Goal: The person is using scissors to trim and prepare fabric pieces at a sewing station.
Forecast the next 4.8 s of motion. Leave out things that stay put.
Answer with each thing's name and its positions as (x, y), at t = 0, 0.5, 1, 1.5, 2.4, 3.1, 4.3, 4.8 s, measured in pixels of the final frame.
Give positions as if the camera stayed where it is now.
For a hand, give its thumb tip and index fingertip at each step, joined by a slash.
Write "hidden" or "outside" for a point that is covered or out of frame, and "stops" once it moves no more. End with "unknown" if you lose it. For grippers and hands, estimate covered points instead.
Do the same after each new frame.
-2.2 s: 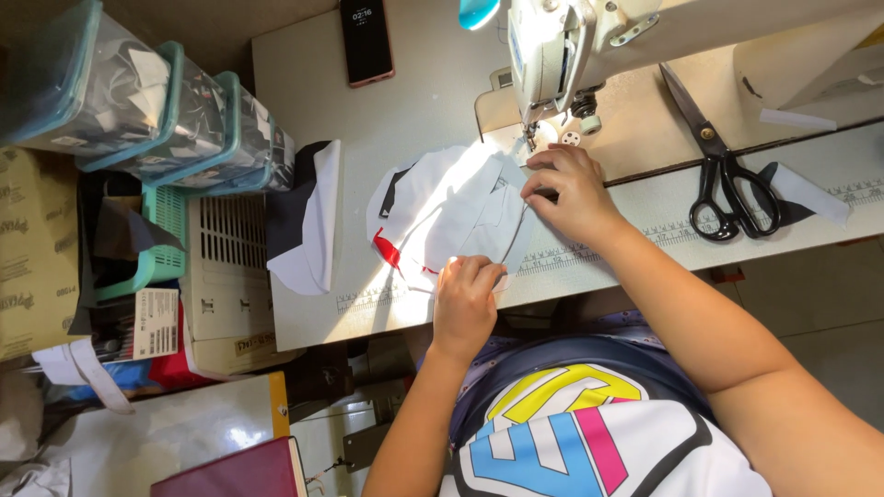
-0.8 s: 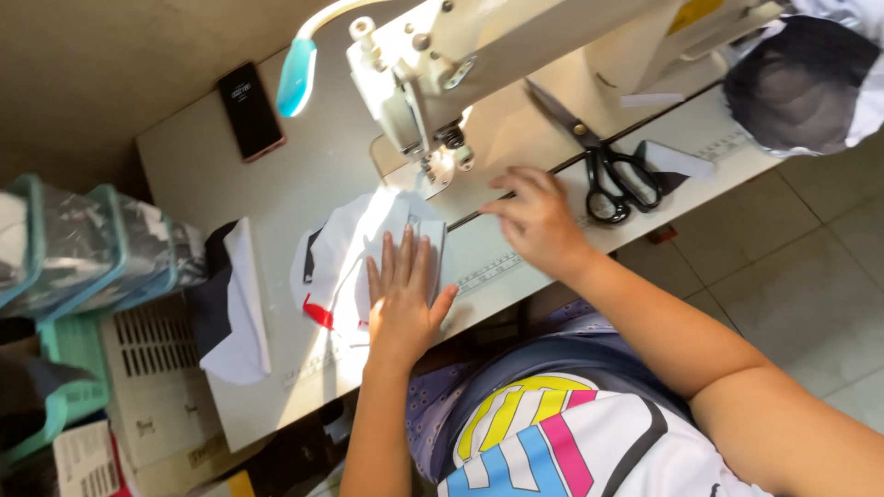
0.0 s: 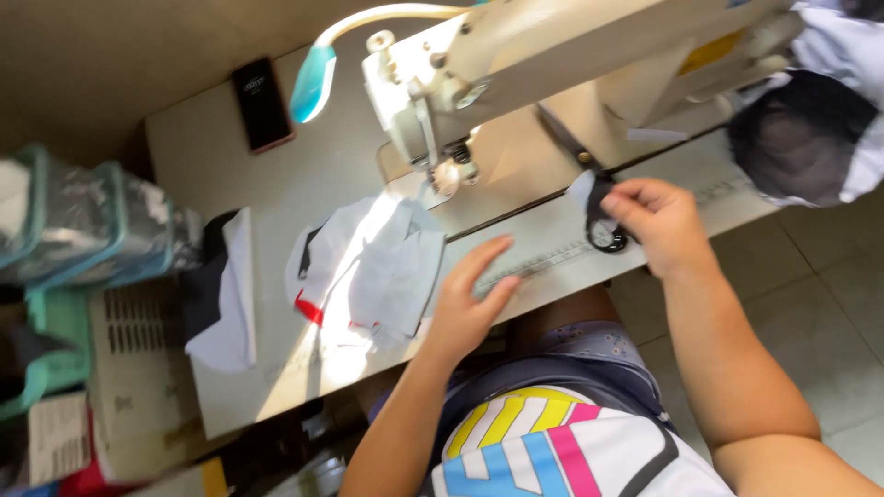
small black and white fabric scrap: (594, 200) (418, 265) (394, 232) (404, 233) stops
narrow white fabric strip: (658, 134) (658, 134) (658, 134) (645, 132) hidden (825, 191) hidden hidden
round black fabric bundle: (804, 138) (804, 138) (804, 138) (804, 138) (804, 138) (854, 114) outside outside
left hand: (517, 282)/(506, 238) (406, 278)/(403, 274) (372, 247)/(340, 222) (435, 249)/(403, 208) (499, 301)/(504, 266) (500, 292)/(505, 262) outside outside
right hand: (604, 202)/(607, 193) (435, 262)/(433, 255) (415, 216)/(412, 197) (657, 142)/(655, 129) (749, 174)/(755, 175) outside unknown

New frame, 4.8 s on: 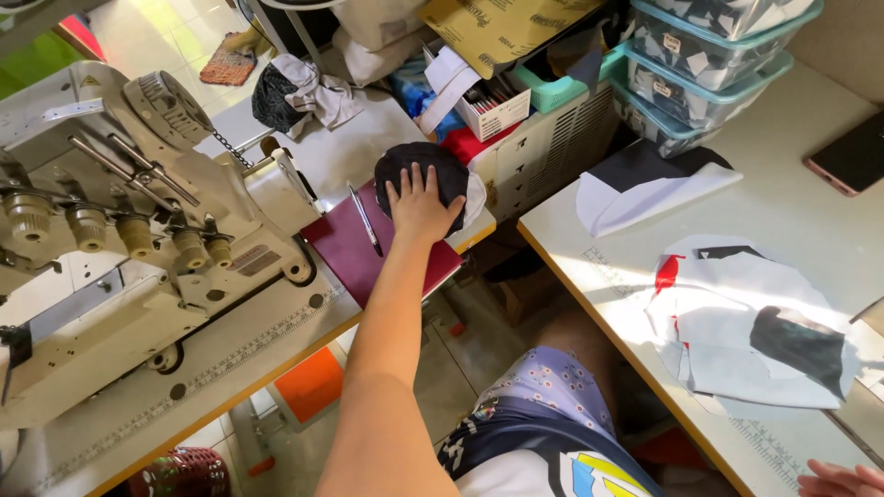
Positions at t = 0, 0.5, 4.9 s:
round black fabric bundle: (428, 186) (411, 180) (411, 180)
left hand: (463, 195)/(429, 165) (508, 194)/(483, 147) (744, 488)/(762, 416)

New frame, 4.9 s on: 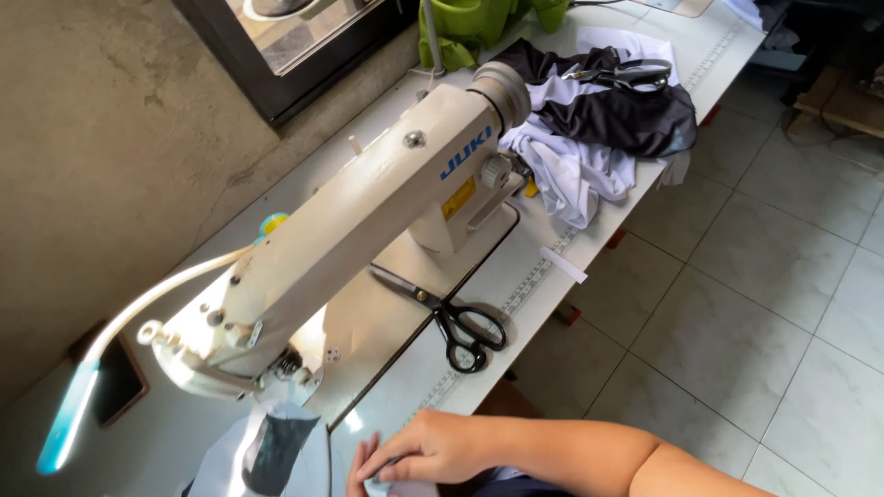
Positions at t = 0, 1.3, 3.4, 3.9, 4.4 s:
black-handled tailor scissors: (615, 75) hidden (624, 69) (611, 89) (666, 123)
left hand: (417, 473)/(363, 436) outside unknown
right hand: (386, 473)/(358, 475) (240, 467)/(224, 452) (588, 92)/(587, 91) (629, 115)/(624, 109) (681, 186)/(709, 169)

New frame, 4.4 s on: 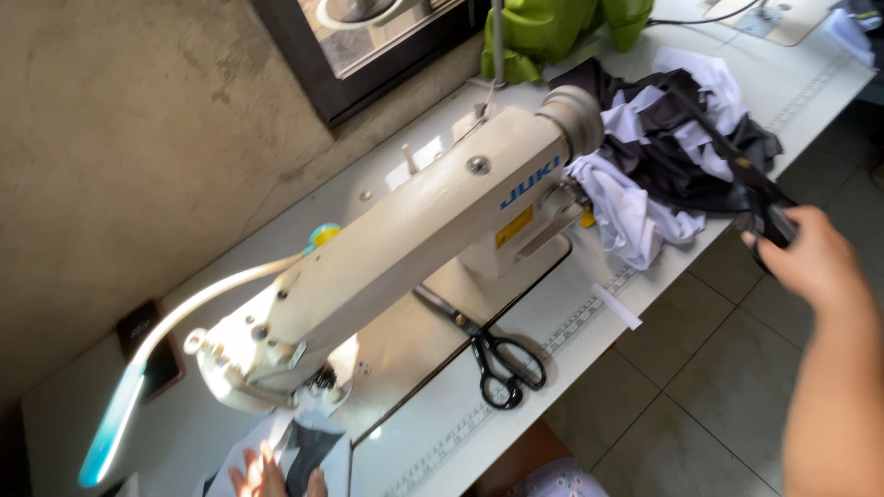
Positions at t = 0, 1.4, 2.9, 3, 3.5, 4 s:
black-handled tailor scissors: (746, 173) (274, 260) (251, 256) stops
small orange fabric scrap: hidden hidden outside outside (219, 495) hidden
right hand: (750, 237)/(784, 221) (287, 350)/(298, 327) (355, 473)/(351, 460) (357, 475)/(350, 465) (402, 493)/(388, 487) (596, 283)/(589, 269)

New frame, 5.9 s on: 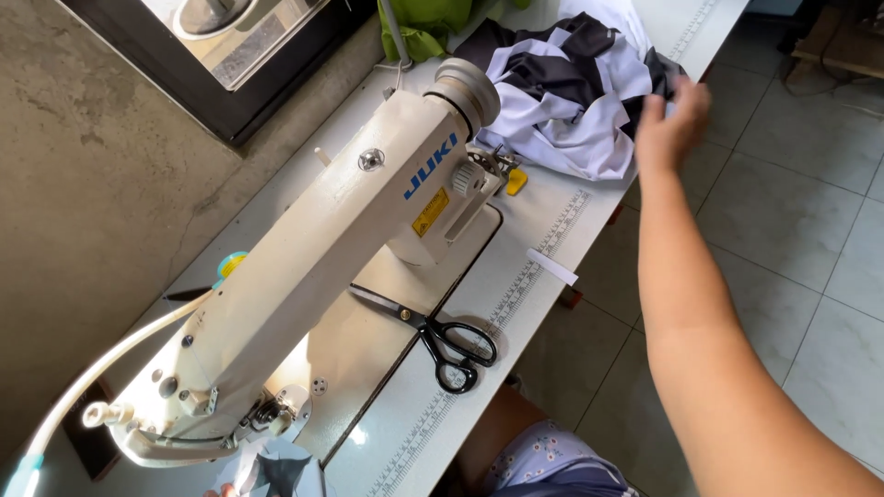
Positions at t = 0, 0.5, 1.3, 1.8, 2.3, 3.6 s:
black-handled tailor scissors: (421, 323) (421, 323) (421, 323) (417, 318) (400, 301) outside
long black and white fabric: (628, 90) (596, 155) (452, 445) (459, 397) (469, 373) (413, 395)

